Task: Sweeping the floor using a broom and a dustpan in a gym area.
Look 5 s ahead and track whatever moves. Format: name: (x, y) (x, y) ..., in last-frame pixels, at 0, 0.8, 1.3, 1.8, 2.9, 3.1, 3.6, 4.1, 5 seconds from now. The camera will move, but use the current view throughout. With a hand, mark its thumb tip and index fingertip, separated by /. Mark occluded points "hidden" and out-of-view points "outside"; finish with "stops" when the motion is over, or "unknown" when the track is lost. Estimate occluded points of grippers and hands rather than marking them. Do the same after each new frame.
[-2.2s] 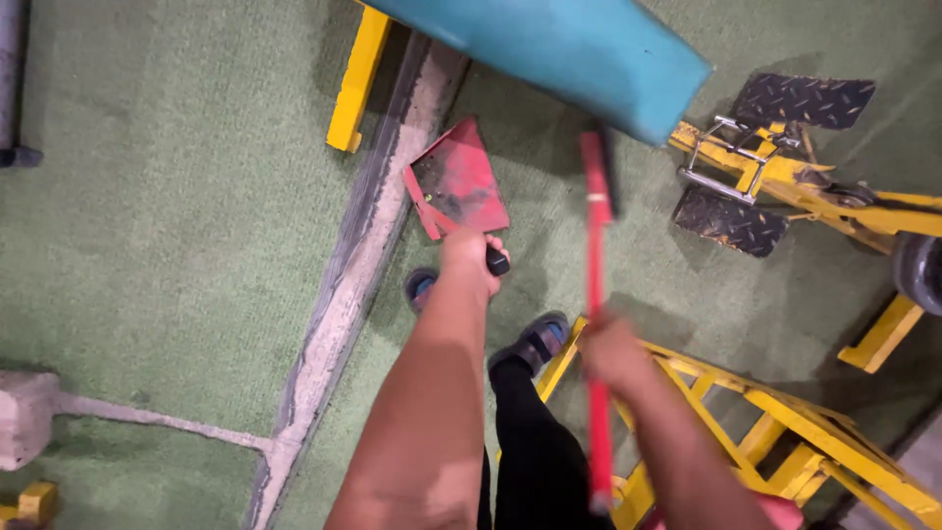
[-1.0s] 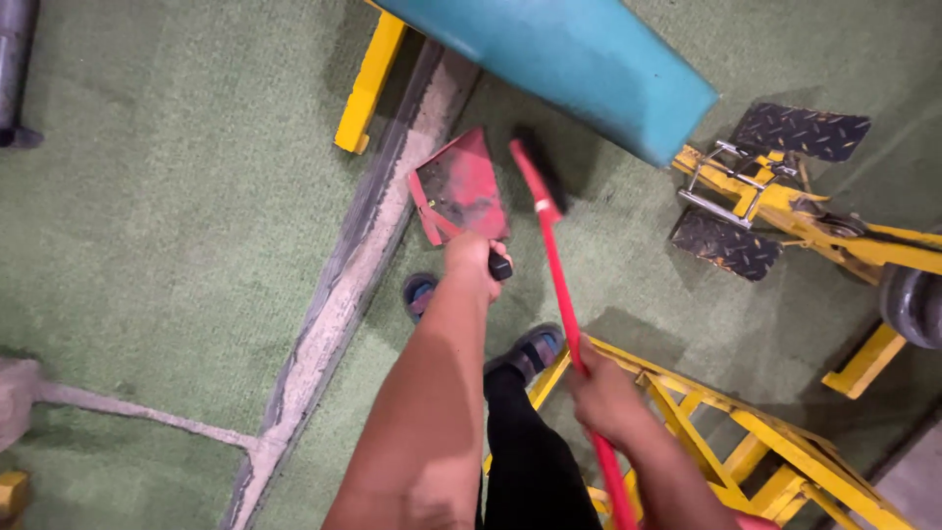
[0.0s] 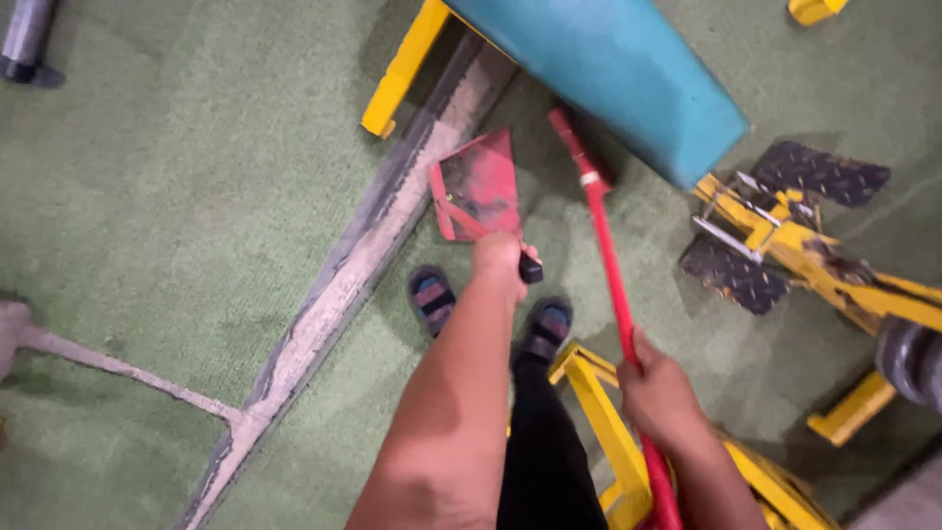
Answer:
red long-handled dustpan: (475, 188) (469, 252) (438, 292) (424, 297) stops
red broom: (614, 275) (662, 290) (625, 241) (547, 332) (599, 281) (541, 343) (594, 297) (594, 284) (536, 342)
left hand: (513, 238)/(516, 234) (469, 321)/(473, 322) (449, 353)/(451, 354) (445, 343)/(440, 338) stops
right hand: (625, 371)/(627, 342) (705, 376)/(694, 333) (653, 289)/(648, 280) (610, 403)/(593, 372) (650, 370)/(633, 345) (615, 421)/(591, 380) (636, 372)/(620, 352) (665, 370)/(647, 326) (598, 405)/(583, 384)

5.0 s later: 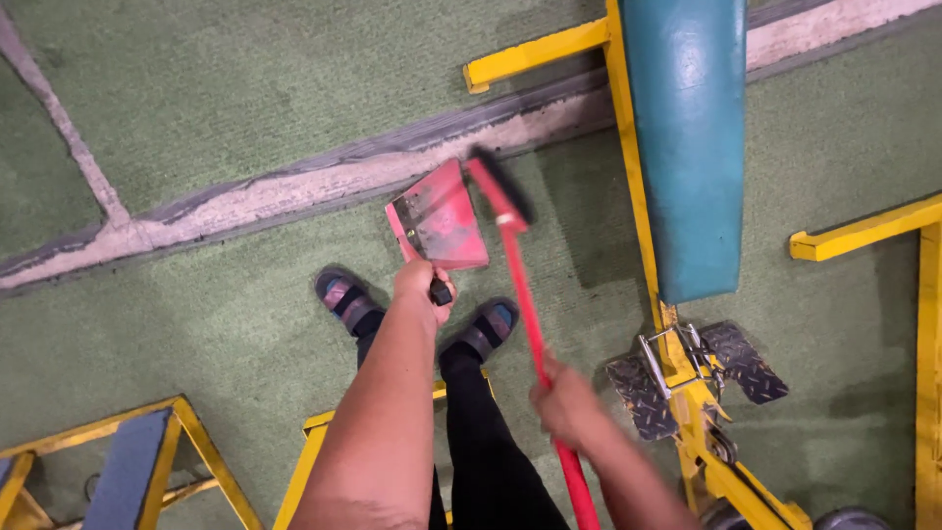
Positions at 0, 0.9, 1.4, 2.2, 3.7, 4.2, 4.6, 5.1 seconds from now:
red long-handled dustpan: (439, 221) (439, 224) (408, 242) (279, 246) (274, 248) (268, 247) (283, 245) (290, 254)
red broom: (528, 312) (511, 343) (548, 381) (463, 337) (402, 342) (444, 343) (386, 346) (531, 368)
left hand: (430, 276)/(431, 264) (427, 269)/(431, 263) (332, 297)/(335, 303) (256, 304)/(260, 303) (270, 305)/(273, 296) (264, 307)/(268, 297) stops
right hand: (549, 393)/(541, 372) (550, 465)/(538, 419) (533, 490)/(555, 447) (452, 401)/(459, 400) (393, 423)/(394, 405) (467, 474)/(475, 443) (378, 439)/(389, 398) (525, 447)/(536, 421)

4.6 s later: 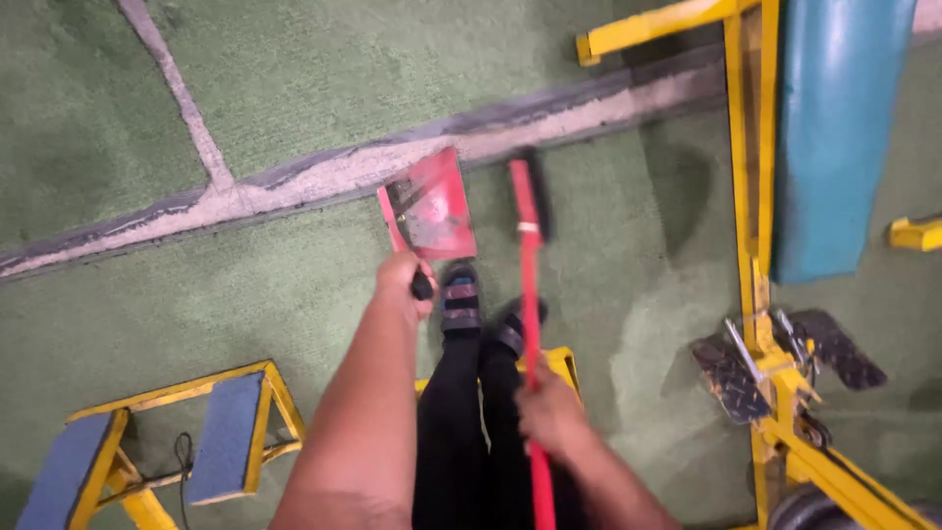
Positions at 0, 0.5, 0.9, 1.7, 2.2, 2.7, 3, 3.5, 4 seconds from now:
red long-handled dustpan: (428, 208) (435, 216) (428, 215) (419, 246) (424, 242) (422, 237) (411, 232) stops
red broom: (530, 309) (700, 329) (481, 329) (618, 444) (433, 392) (493, 399) (442, 381) (492, 356) (550, 399)
left hand: (412, 265)/(415, 260) (407, 262)/(410, 258) (402, 264)/(403, 265) (374, 294)/(376, 301) (384, 291)/(391, 300) stops
right hand: (532, 398)/(532, 361) (702, 405)/(702, 382) (473, 425)/(486, 386) (597, 493)/(602, 477) (414, 497)/(434, 453) (457, 457)/(456, 444) (439, 508)/(452, 462) (451, 423)/(464, 406) (526, 496)/(524, 484)

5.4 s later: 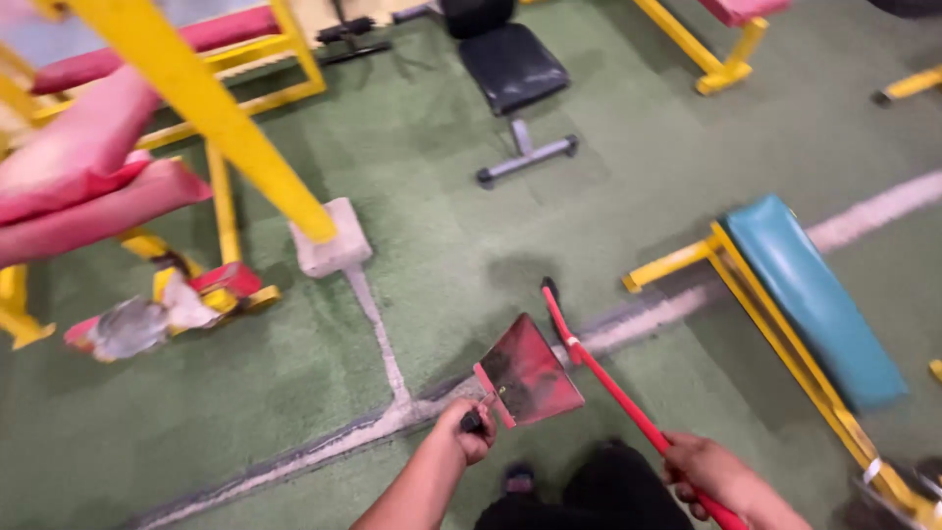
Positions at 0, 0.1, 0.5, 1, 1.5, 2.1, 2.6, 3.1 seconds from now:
red long-handled dustpan: (525, 375) (510, 364) (441, 318) (378, 280) (347, 273) (320, 270) (318, 264) (327, 271)
red broom: (618, 395) (598, 376) (565, 297) (513, 236) (415, 210) (362, 203) (370, 202) (370, 186)
left hand: (482, 406)/(485, 402) (474, 393)/(475, 392) (433, 343)/(432, 343) (393, 318)/(391, 316) (363, 293)/(365, 295) (332, 289)/(344, 289) (324, 281)/(325, 278) (329, 283)/(324, 281)
right hand: (671, 454)/(658, 453) (658, 427)/(637, 412) (627, 310)/(602, 310) (552, 236)/(536, 241) (438, 206)/(436, 214) (367, 197)/(366, 206) (375, 200)/(375, 207) (377, 179)/(375, 186)

